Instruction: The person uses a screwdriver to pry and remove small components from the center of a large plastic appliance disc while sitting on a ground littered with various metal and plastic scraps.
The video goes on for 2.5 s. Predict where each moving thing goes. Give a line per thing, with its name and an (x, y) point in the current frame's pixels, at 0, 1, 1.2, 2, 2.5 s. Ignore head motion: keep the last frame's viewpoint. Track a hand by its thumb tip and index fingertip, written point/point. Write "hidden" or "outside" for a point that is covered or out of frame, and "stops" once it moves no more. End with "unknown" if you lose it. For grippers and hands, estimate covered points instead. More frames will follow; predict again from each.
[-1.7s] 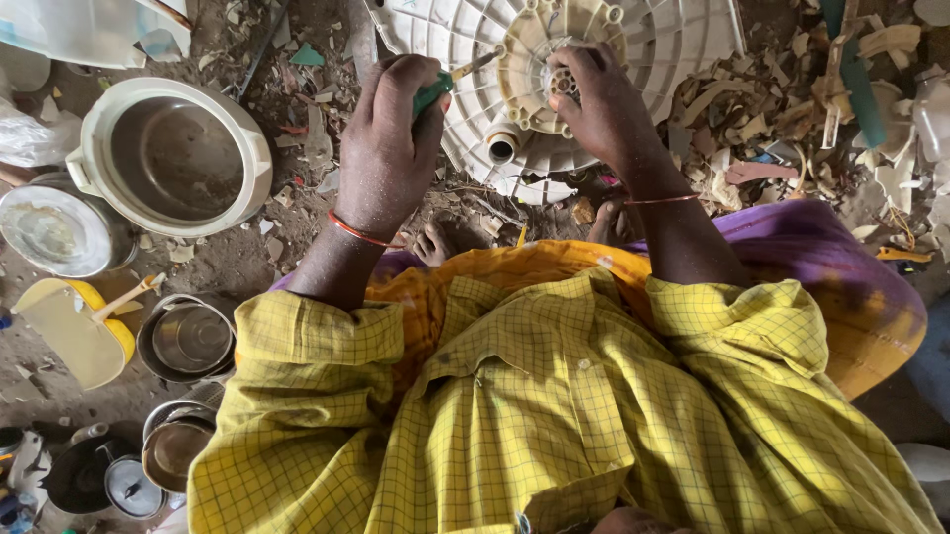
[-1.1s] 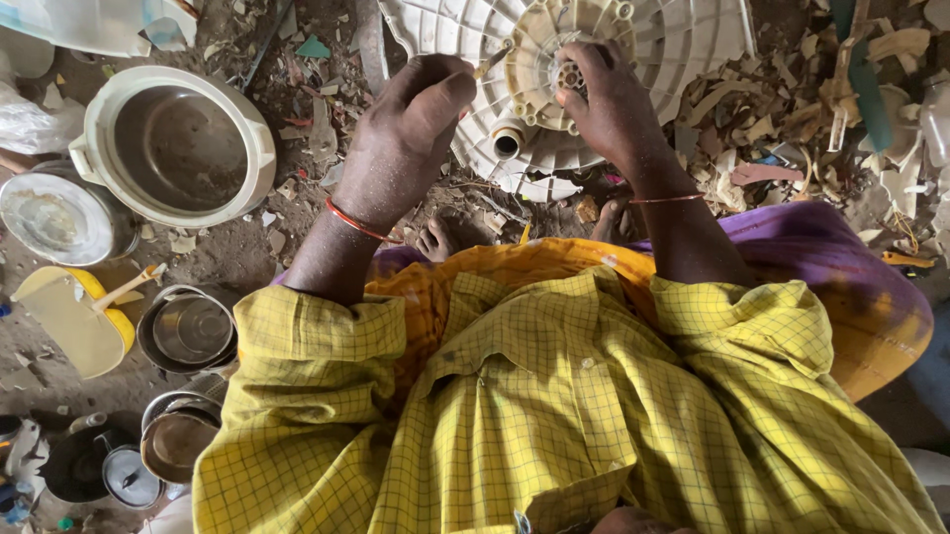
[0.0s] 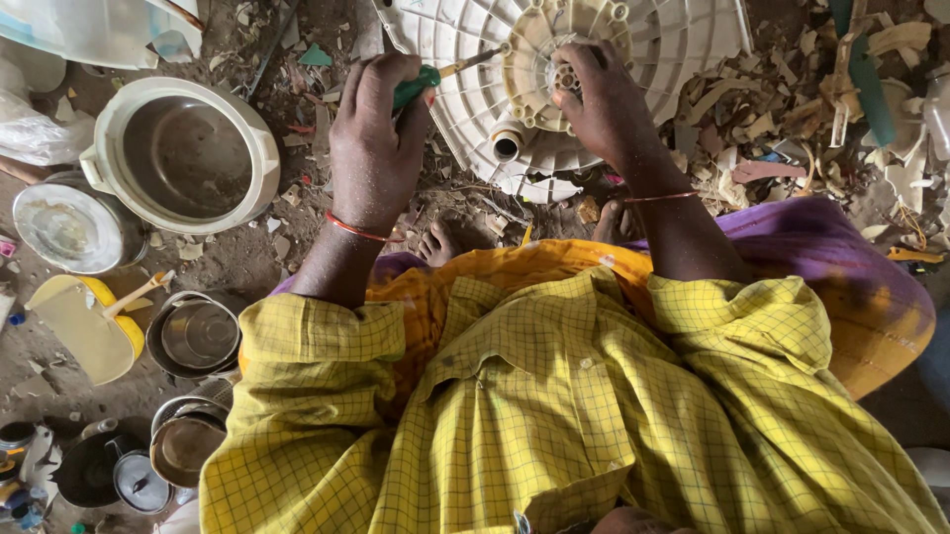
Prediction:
green-handled screwdriver: (444, 73) (465, 73) (463, 58) (451, 38) (462, 44)
left hand: (424, 94)/(409, 62) (419, 98)/(420, 89) (424, 69)/(426, 60) (405, 5)/outside (417, 19)/(395, 42)
right hand: (555, 99)/(559, 59) (549, 93)/(561, 48) (548, 97)/(560, 50) (544, 93)/(554, 47) (544, 92)/(539, 40)

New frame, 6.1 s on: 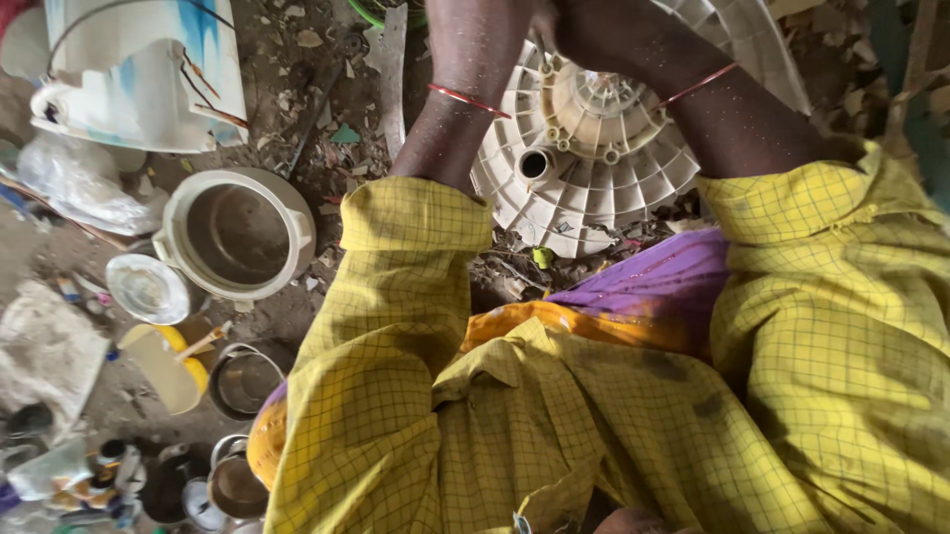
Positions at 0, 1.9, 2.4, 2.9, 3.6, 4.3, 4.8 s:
right hand: (533, 19)/(548, 29) outside (530, 2)/outside outside (536, 12)/(523, 6) (533, 23)/(518, 17) (538, 16)/(521, 14)

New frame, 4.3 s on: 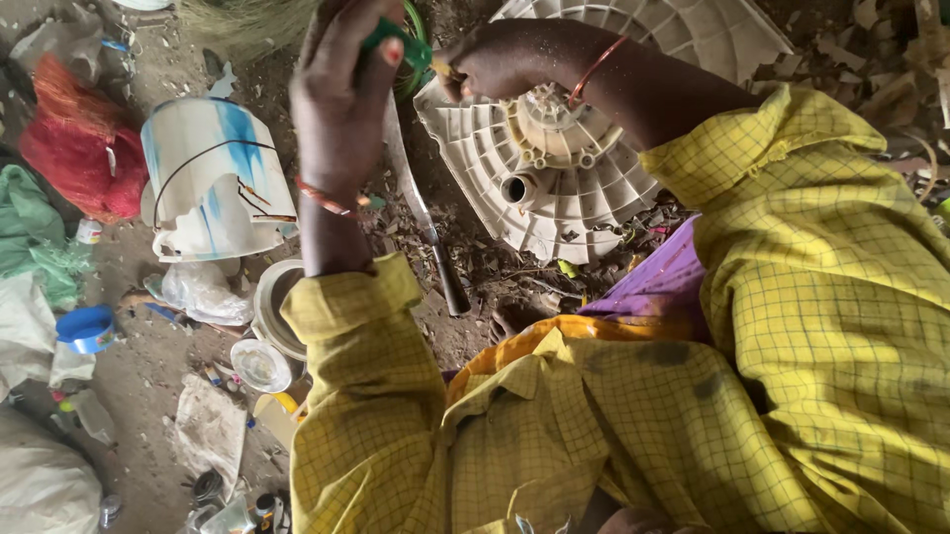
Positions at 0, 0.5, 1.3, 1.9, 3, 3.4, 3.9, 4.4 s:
green-handled screwdriver: (438, 65) (442, 64) (435, 73) (447, 71) (444, 60) (440, 72) (444, 77) (446, 90)
left hand: (397, 38)/outside (390, 33)/outside (393, 8)/outside (405, 33)/outside (400, 20)/outside (392, 14)/outside (393, 54)/(364, 12) (408, 65)/(373, 33)
right hand: (472, 95)/(461, 94) (476, 87)/(463, 90) (474, 99)/(458, 97) (480, 96)/(465, 95) (487, 98)/(473, 97) (485, 102)/(471, 102) (504, 97)/(481, 102) (504, 102)/(486, 110)

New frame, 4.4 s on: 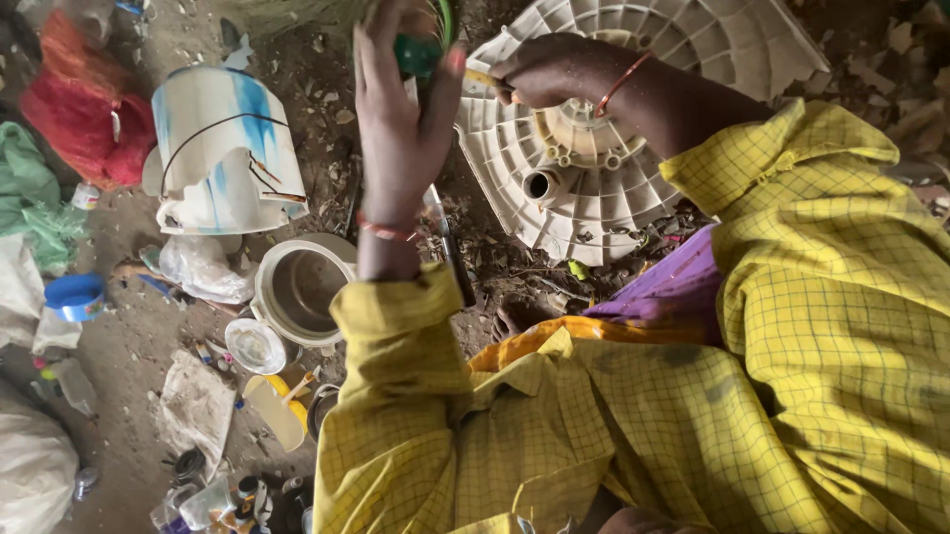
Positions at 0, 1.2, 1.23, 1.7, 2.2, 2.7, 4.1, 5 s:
green-handled screwdriver: (473, 76) (414, 186) (416, 197) (428, 207) (423, 209) (426, 210) (427, 209) (416, 185)
left hand: (444, 51)/(410, 15) (365, 187)/(321, 185) (370, 194)/(320, 191) (408, 201)/(383, 201) (407, 200)/(381, 199) (407, 201)/(382, 201) (410, 202)/(385, 201) (398, 188)/(345, 156)
right hand: (527, 89)/(508, 97) (538, 78)/(545, 77) (538, 78)/(545, 77) (544, 80)/(553, 81) (544, 76)/(552, 78) (544, 84)/(551, 85) (539, 84)/(545, 86) (572, 107)/(587, 96)

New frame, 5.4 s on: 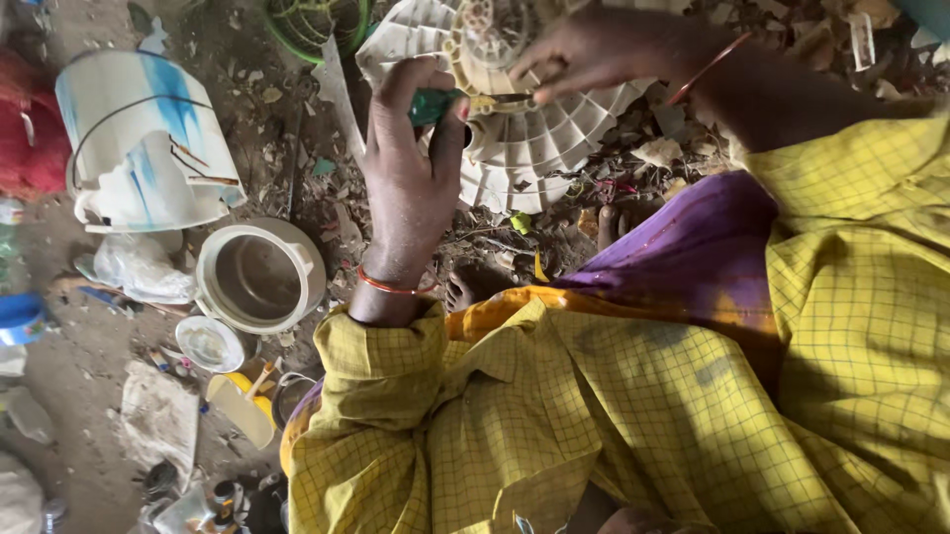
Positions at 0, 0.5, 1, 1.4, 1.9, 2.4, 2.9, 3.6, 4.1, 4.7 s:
green-handled screwdriver: (473, 104) (477, 108) (479, 105) (482, 112) (482, 113) (481, 111) (502, 117) (525, 101) (533, 100) (541, 108)
left hand: (460, 106)/(426, 65) (466, 105)/(435, 60) (473, 103)/(440, 57) (477, 112)/(445, 66) (474, 114)/(445, 74) (476, 112)/(443, 69) (500, 125)/(494, 96) (499, 115)/(487, 101) (485, 110)/(472, 111) (527, 118)/(497, 121)
right hand: (543, 98)/(522, 72) (519, 117)/(513, 101) (521, 118)/(515, 101) (522, 119)/(518, 106) (524, 120)/(521, 110) (522, 115)/(522, 110) (526, 110)/(530, 103) (677, 39)/(698, 57) (650, 50)/(649, 53) (651, 60)/(663, 68)

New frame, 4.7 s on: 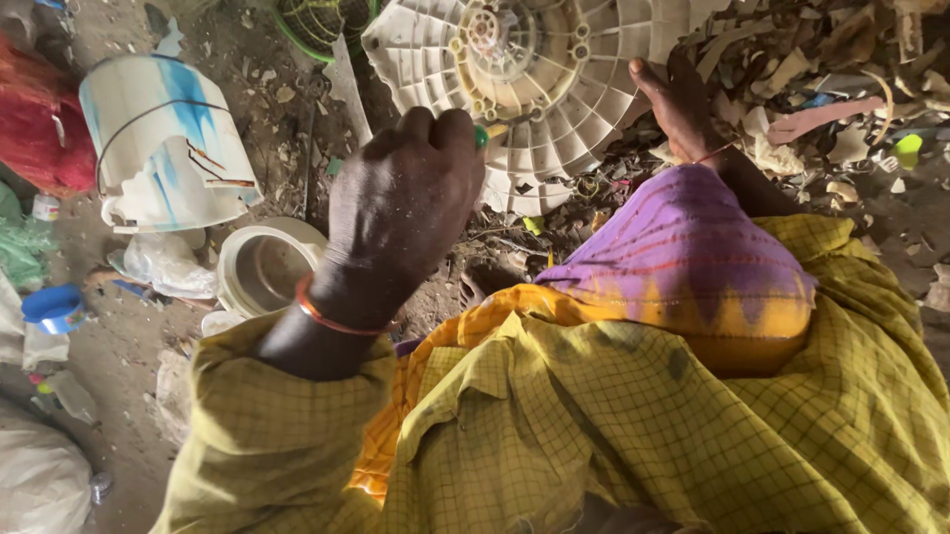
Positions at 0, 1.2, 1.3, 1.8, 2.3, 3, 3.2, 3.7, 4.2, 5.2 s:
green-handled screwdriver: (488, 132) (475, 122) (474, 111) (343, 192) (449, 168) (560, 150) (600, 141) (464, 251) (415, 285) (335, 222)
large white ribbed plastic appliance disc: (518, 56) (518, 56) (518, 56) (506, 25) outside (388, 3) (388, 3) (433, 53) (481, 100) (469, 106)
round grey-brown wheel with center hole: hidden hidden hidden (541, 57) (541, 57) (625, 22) (687, 20) (685, 28) stops
left hand: (475, 142)/(444, 148) (455, 123)/(420, 128) (452, 111)/(425, 110) (296, 268)/(264, 255) (447, 213)/(442, 198) (559, 198)/(550, 172) (584, 192)/(577, 163) (444, 286)/(445, 268) (398, 313)/(398, 306) (349, 253)/(314, 237)
right hand: (635, 62)/(653, 68) (640, 60)/(656, 74) (638, 62)/(644, 75) outside outside outside outside (542, 105)/(548, 127) (587, 134)/(597, 146) (508, 132)/(508, 127)

